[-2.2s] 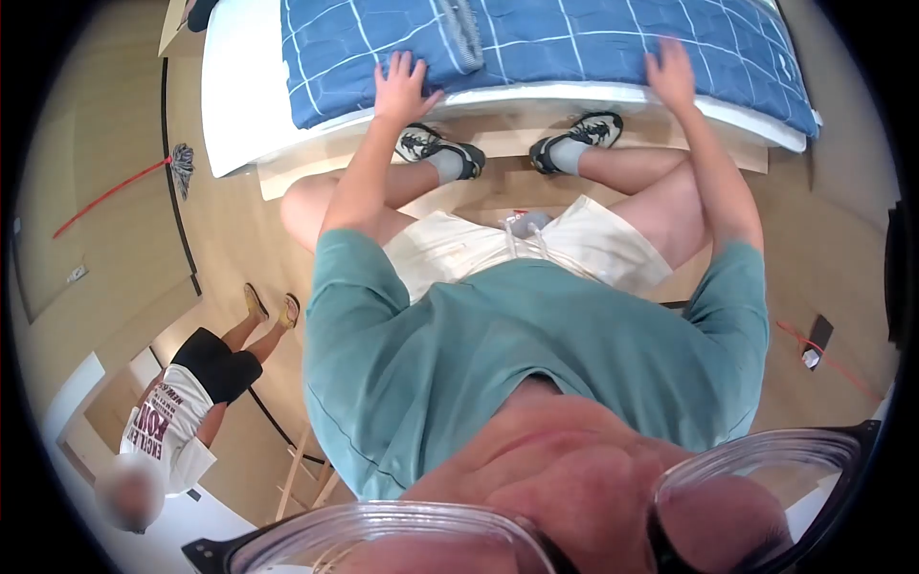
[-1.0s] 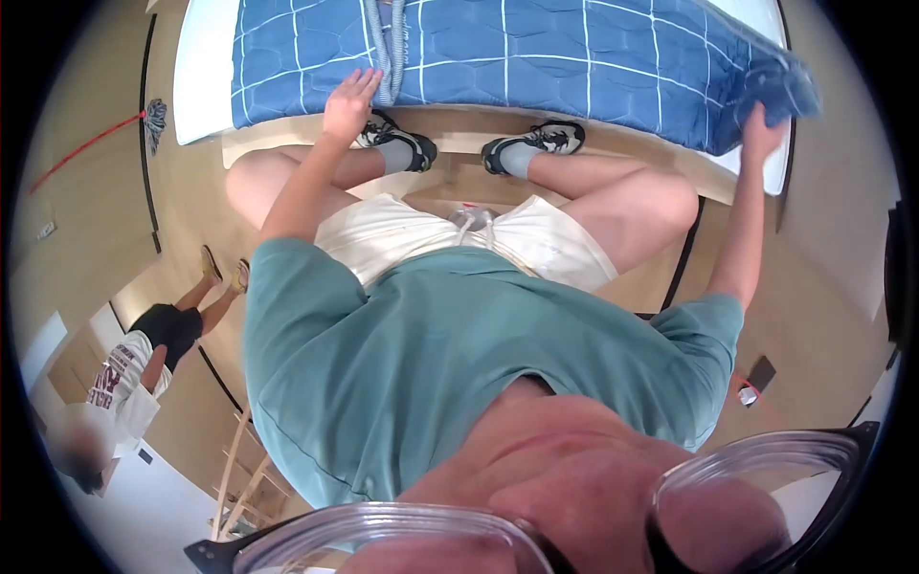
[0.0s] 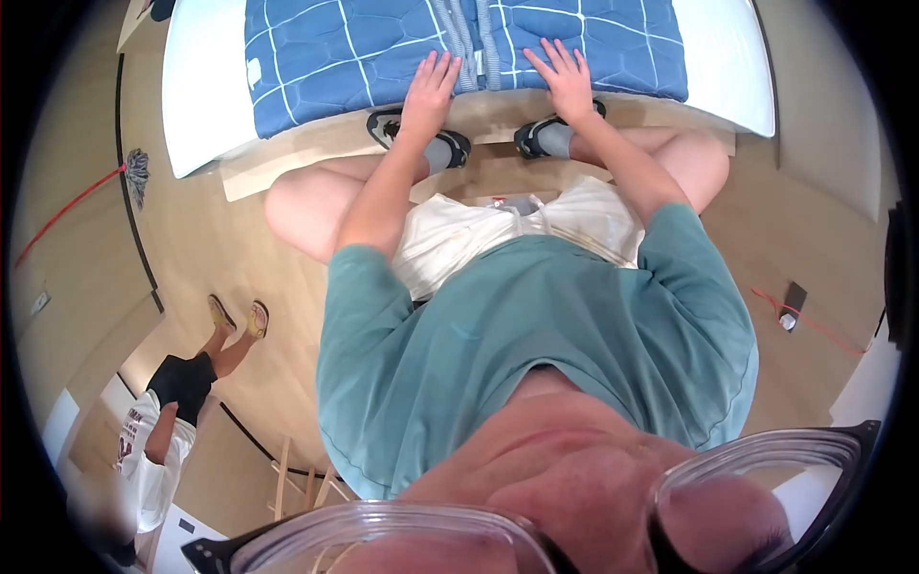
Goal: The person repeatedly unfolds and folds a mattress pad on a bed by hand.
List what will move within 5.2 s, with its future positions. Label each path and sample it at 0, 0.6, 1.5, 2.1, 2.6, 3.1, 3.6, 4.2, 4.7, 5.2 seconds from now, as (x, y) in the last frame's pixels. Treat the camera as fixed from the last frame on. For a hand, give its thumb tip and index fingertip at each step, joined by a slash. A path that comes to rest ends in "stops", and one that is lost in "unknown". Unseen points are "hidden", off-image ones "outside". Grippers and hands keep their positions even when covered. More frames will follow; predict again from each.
blue checked mattress pad: (467, 46) (479, 44) (602, 39) (506, 34) (512, 43) (518, 52) (512, 49) (514, 41) (517, 56) (517, 56)
left hand: (446, 92)/(458, 56) (445, 97)/(461, 55) (497, 104)/(507, 64) (389, 52)/(415, 44) (390, 45)/(398, 50) (394, 24)/(383, 40) (396, 33)/(391, 49) (391, 44)/(392, 59) (500, 69)/(492, 66) (403, 81)/(411, 72)
right hand: (551, 78)/(524, 50) (650, 26)/(666, 23) unknown

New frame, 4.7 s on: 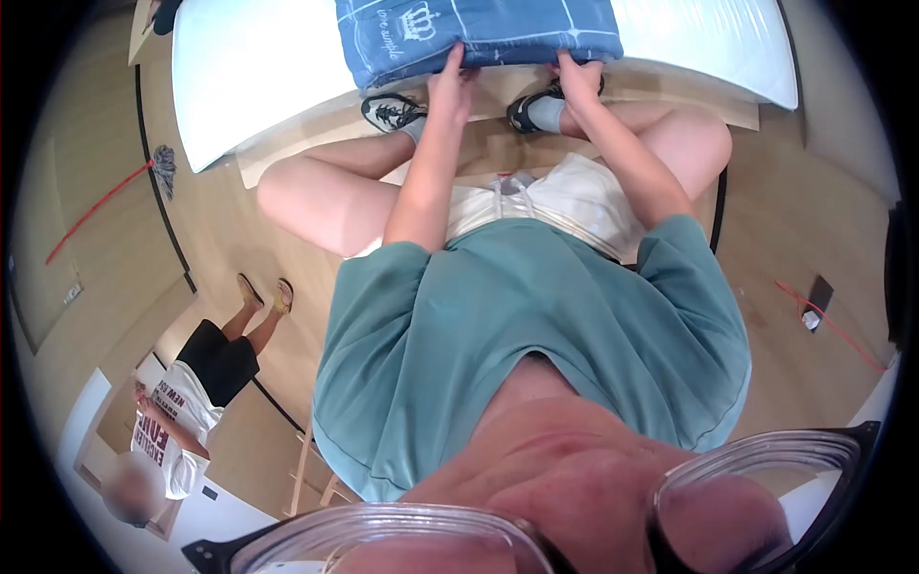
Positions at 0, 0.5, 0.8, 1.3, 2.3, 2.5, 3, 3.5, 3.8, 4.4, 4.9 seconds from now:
blue checked mattress pad: (478, 32) (483, 30) (482, 19) (474, 7) outside outside outside outside (453, 1) outside (465, 22)
left hand: (457, 48)/(455, 45) (372, 72)/(381, 62) (385, 71)/(393, 61) (336, 22)/(331, 24) outside outside outside outside (365, 24)/(356, 37) (344, 38)/(363, 42) (359, 55)/(354, 70)
right hand: (557, 44)/(577, 42) (588, 37)/(590, 32) (596, 37)/(591, 34) (593, 35)/(584, 33) (581, 46)/(575, 46) (581, 45)/(577, 47) (581, 46)/(578, 47) (589, 48)/(583, 50) (606, 25)/(631, 19) (315, 72)/(303, 43) (435, 24)/outside

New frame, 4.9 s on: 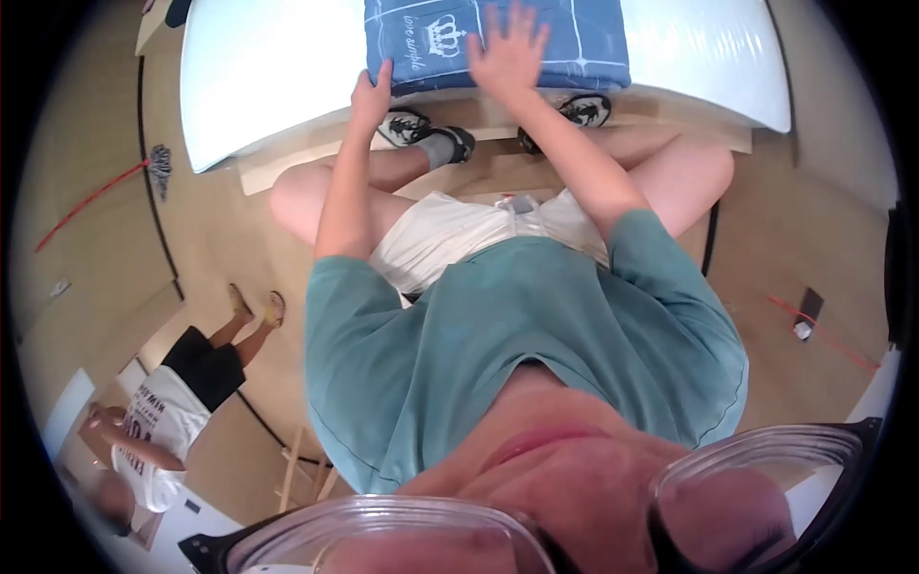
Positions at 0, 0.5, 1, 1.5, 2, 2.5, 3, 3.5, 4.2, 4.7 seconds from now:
blue checked mattress pad: (495, 40) (493, 44) (491, 42) (494, 25) (506, 23) (500, 29) (489, 42) (488, 53) (496, 56) (489, 8)
left hand: (387, 62)/(377, 78) (381, 53)/(385, 67) (381, 56)/(382, 67) (434, 75)/(410, 38) (424, 81)/(447, 51) (428, 79)/(424, 51) (433, 83)/(436, 50) (451, 62)/(489, 42) (402, 72)/(434, 43) (408, 92)/(375, 57)
right hand: (471, 38)/(496, 6) (487, 80)/(484, 38) (560, 75)/(544, 35) (571, 74)/(561, 42) (594, 70)/(562, 49) (572, 78)/(566, 46) (545, 75)/(546, 44) (529, 60)/(499, 41) (611, 91)/(609, 61) (587, 85)/(582, 83)

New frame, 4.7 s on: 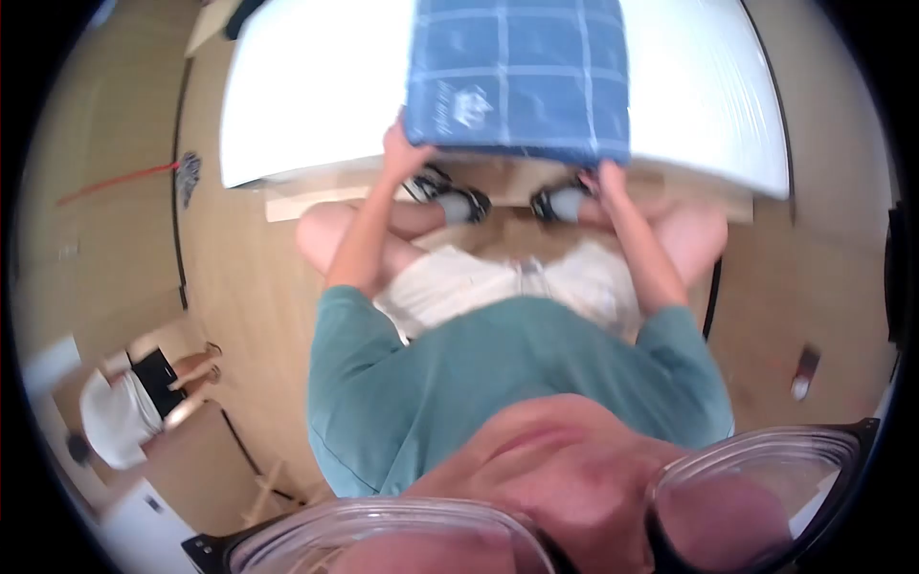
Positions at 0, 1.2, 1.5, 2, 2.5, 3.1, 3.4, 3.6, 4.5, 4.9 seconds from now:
blue checked mattress pad: (517, 75) (478, 74) (493, 79) (578, 59) (577, 85) (434, 86) (445, 108) (452, 105) (522, 78) (502, 73)
left hand: (436, 144)/(412, 107) (426, 139)/(418, 132) (434, 111)/(419, 98) (738, 123)/(737, 83) (509, 126)/(522, 106) (204, 137)/(196, 150) (299, 166)/(299, 176) (330, 163)/(321, 171) (499, 109)/(491, 79) (491, 112)/(488, 83)
right hand: (600, 155)/(596, 153) (555, 142)/(561, 100) (545, 141)/(535, 100) (654, 102)/(687, 111) (661, 116)/(691, 149) (632, 122)/(665, 143) (547, 147)/(563, 148) (572, 142)/(582, 117) (746, 181)/(753, 195) (606, 36)/(618, 23)

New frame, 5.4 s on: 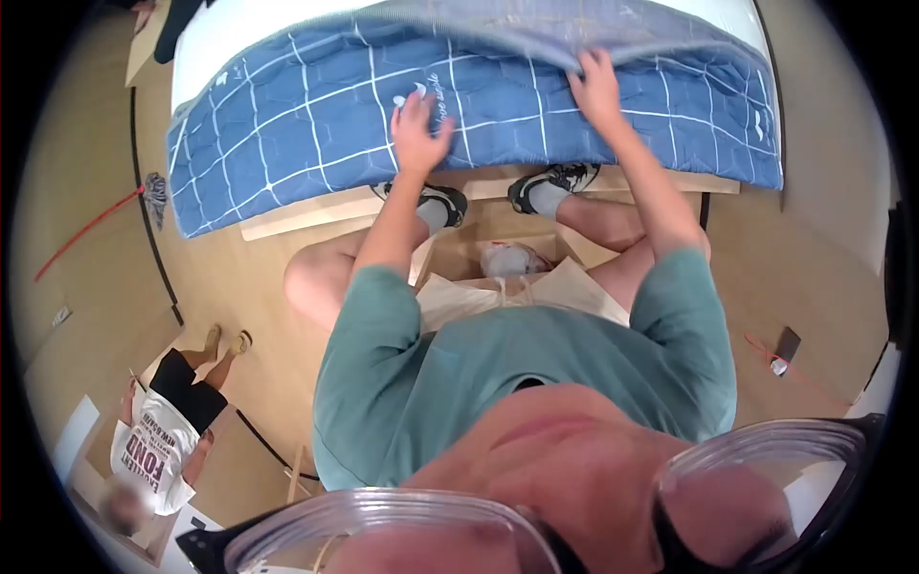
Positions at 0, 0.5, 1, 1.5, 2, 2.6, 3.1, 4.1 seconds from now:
blue checked mattress pad: (477, 100) (490, 159) (457, 230) outside (451, 170) (467, 148) (541, 237) (498, 330)
left hand: (447, 118)/(434, 97) (222, 223)/(228, 210) (278, 380)/(273, 357) unknown
right hand: (571, 72)/(578, 53) (762, 198)/(746, 188) (766, 305)/(758, 283) unknown

